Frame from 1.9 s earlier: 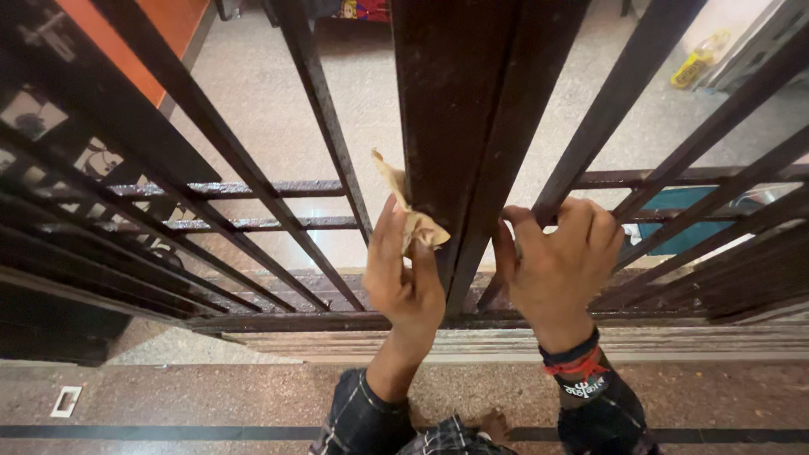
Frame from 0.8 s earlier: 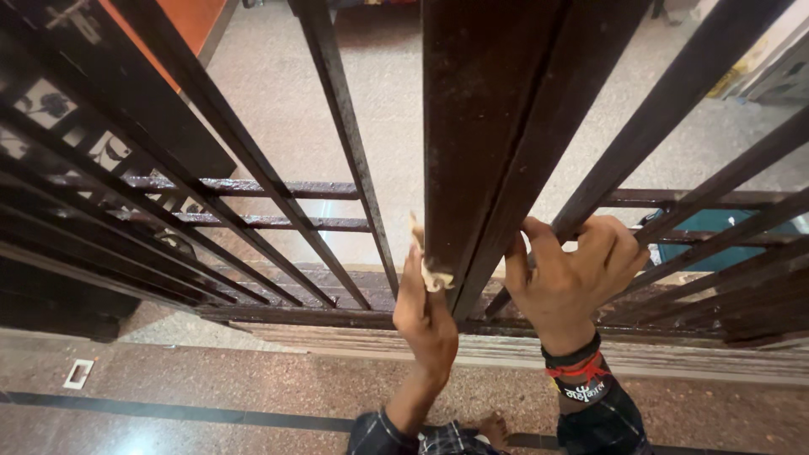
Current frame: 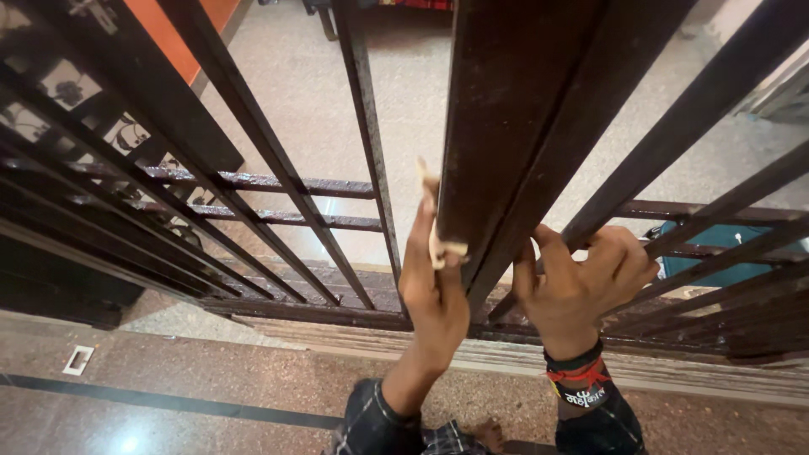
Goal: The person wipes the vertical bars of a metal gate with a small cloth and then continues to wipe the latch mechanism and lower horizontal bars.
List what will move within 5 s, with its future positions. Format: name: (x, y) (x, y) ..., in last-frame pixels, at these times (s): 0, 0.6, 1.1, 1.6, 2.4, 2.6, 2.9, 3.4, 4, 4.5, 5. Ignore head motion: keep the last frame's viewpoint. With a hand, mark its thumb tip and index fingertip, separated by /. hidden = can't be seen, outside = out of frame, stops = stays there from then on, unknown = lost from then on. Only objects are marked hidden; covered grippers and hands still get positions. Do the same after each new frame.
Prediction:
small beige and pink cloth: (440, 243) (444, 246) (466, 265) (463, 261) (469, 239) (480, 194) (471, 254) (488, 214) (534, 211) (494, 283) (520, 275)
left hand: (449, 248)/(425, 206) (491, 272)/(426, 233) (506, 291)/(474, 244) (506, 292)/(483, 249) (513, 275)/(485, 243) (539, 254)/(499, 217) (511, 275)/(492, 236) (495, 282)/(498, 226) (404, 275)/(421, 209) (401, 266)/(434, 192) (428, 324)/(433, 277)
right hand: (520, 230)/(540, 228) (522, 232)/(542, 234) (523, 240)/(535, 235) (547, 303)/(575, 237) (540, 295)/(548, 238) (539, 289)/(554, 237) (531, 283)/(544, 235) (501, 334)/(502, 290) (433, 282)/(503, 219) (430, 308)/(467, 271) (446, 316)/(502, 271)

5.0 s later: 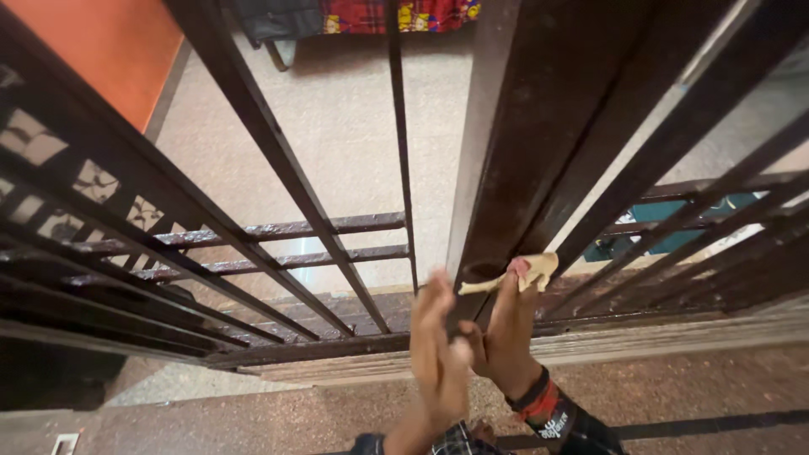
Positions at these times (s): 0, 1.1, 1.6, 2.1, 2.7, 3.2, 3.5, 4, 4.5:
small beige and pink cloth: (530, 269) (473, 281) (540, 243) (498, 290) (478, 288) (499, 257) (484, 287) (498, 260) (502, 251)
left hand: (455, 336)/(452, 289) (451, 388)/(422, 298) (433, 278)/(440, 190) (404, 282)/(431, 189) (381, 281)/(421, 190) (368, 280)/(418, 186) (365, 280)/(418, 189) stops
right hand: (466, 323)/(511, 269) (429, 321)/(466, 279) (470, 291)/(519, 247) (444, 325)/(476, 287) (434, 319)/(454, 283) (440, 308)/(479, 254) (437, 317)/(462, 282) (438, 306)/(476, 256) (433, 301)/(479, 244)

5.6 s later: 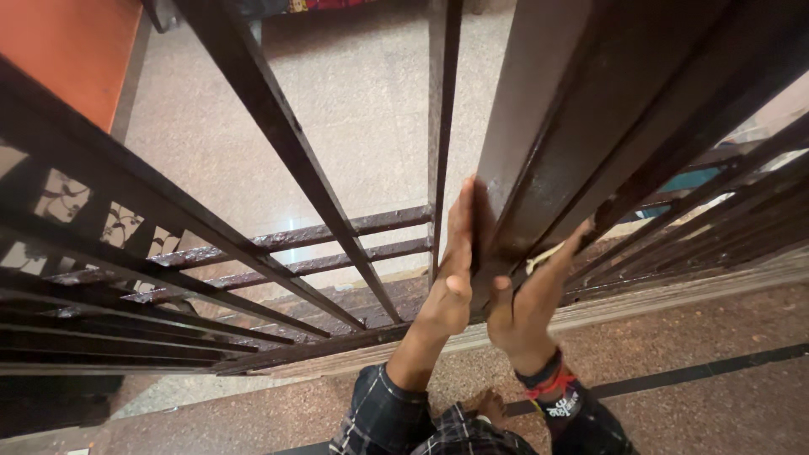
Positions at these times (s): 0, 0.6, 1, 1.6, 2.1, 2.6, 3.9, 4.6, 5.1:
small beige and pink cloth: (546, 257) (590, 229) (585, 241) (501, 296) (529, 267) (493, 259) (471, 240) (473, 244) (492, 190)
left hand: (451, 283)/(464, 181) (454, 286)/(462, 186) (457, 288)/(460, 187) (501, 313)/(461, 261) (500, 265)/(498, 246) (514, 288)/(490, 234) (519, 284)/(473, 232) (481, 279)/(471, 233) (509, 263)/(484, 195)
right hand: (504, 283)/(583, 230) (521, 308)/(591, 229) (495, 303)/(551, 243) (491, 319)/(500, 298) (557, 305)/(580, 281) (579, 252)/(638, 207) (563, 238)/(585, 215) stops

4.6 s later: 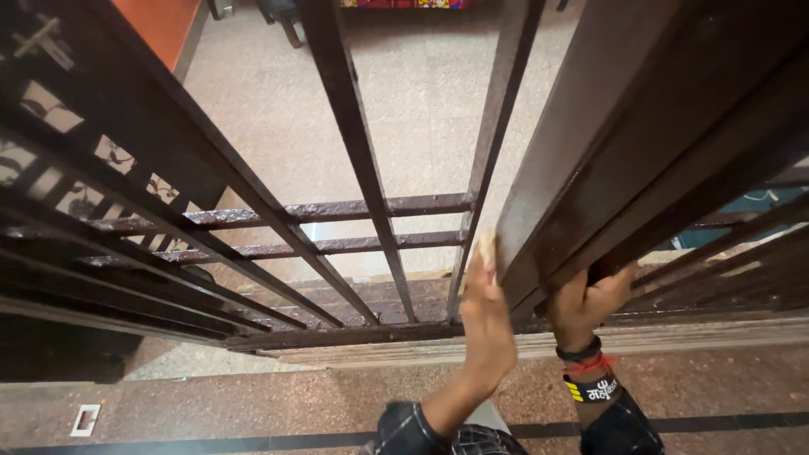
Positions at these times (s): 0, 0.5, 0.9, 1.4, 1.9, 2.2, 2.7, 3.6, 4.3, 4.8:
small beige and pink cloth: (487, 249) (514, 193) (513, 205) (512, 218) (511, 230) (489, 262) (488, 261) (461, 301) (459, 265) (461, 258)
left hand: (490, 283)/(486, 238) (521, 267)/(504, 198) (507, 299)/(475, 241) (501, 295)/(476, 240) (502, 257)/(498, 205) (492, 278)/(483, 244) (492, 283)/(479, 244) (469, 321)/(450, 293) (467, 264)/(461, 247) (474, 254)/(464, 242)
right hand: (581, 255)/(608, 235) (577, 253)/(603, 231) (577, 250)/(612, 228) (576, 251)/(613, 227) (581, 246)/(609, 225) (578, 247)/(615, 223) (576, 249)/(619, 224) (577, 249)/(622, 226) (578, 244)/(619, 220) (581, 247)/(628, 222)

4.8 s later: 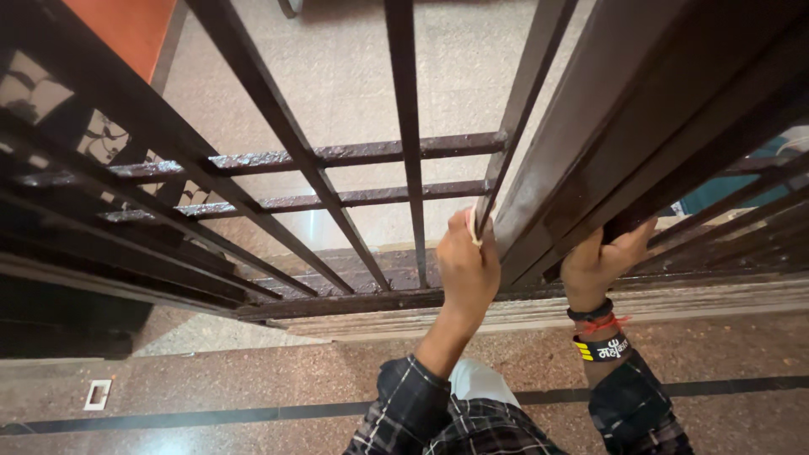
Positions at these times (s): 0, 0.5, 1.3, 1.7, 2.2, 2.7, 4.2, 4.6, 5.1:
small beige and pink cloth: (473, 226) (482, 230) (477, 235) (476, 233) (491, 217) (486, 220) (479, 223) (475, 222) (486, 205)
left hand: (487, 222)/(476, 210) (476, 250)/(468, 201) (496, 255)/(466, 207) (477, 254)/(459, 200) (515, 199)/(495, 200) (495, 227)/(473, 206) (504, 199)/(487, 209) (493, 220)/(483, 219) (511, 183)/(499, 200)

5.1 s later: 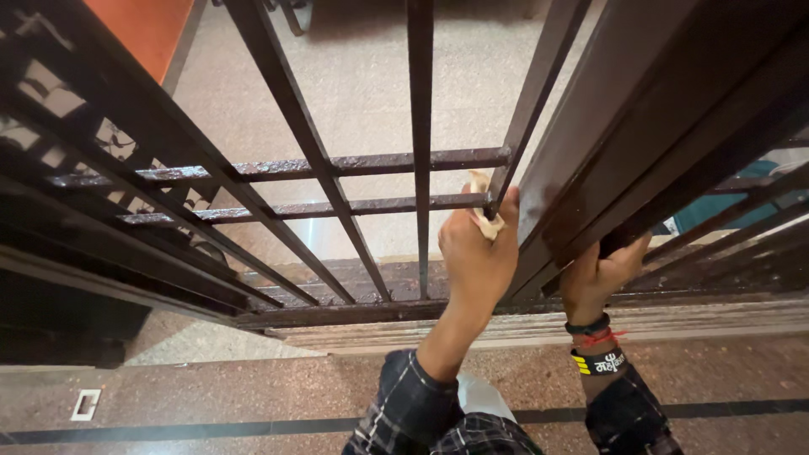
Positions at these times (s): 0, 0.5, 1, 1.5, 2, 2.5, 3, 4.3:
small beige and pink cloth: (487, 217) (467, 255) (472, 255) (481, 227) (466, 262) (473, 254) (487, 222) (468, 258)
left hand: (510, 197)/(499, 213) (488, 245)/(480, 254) (490, 246)/(478, 261) (504, 213)/(494, 228) (485, 255)/(475, 264) (493, 245)/(480, 251) (514, 202)/(506, 217) (492, 245)/(480, 263)

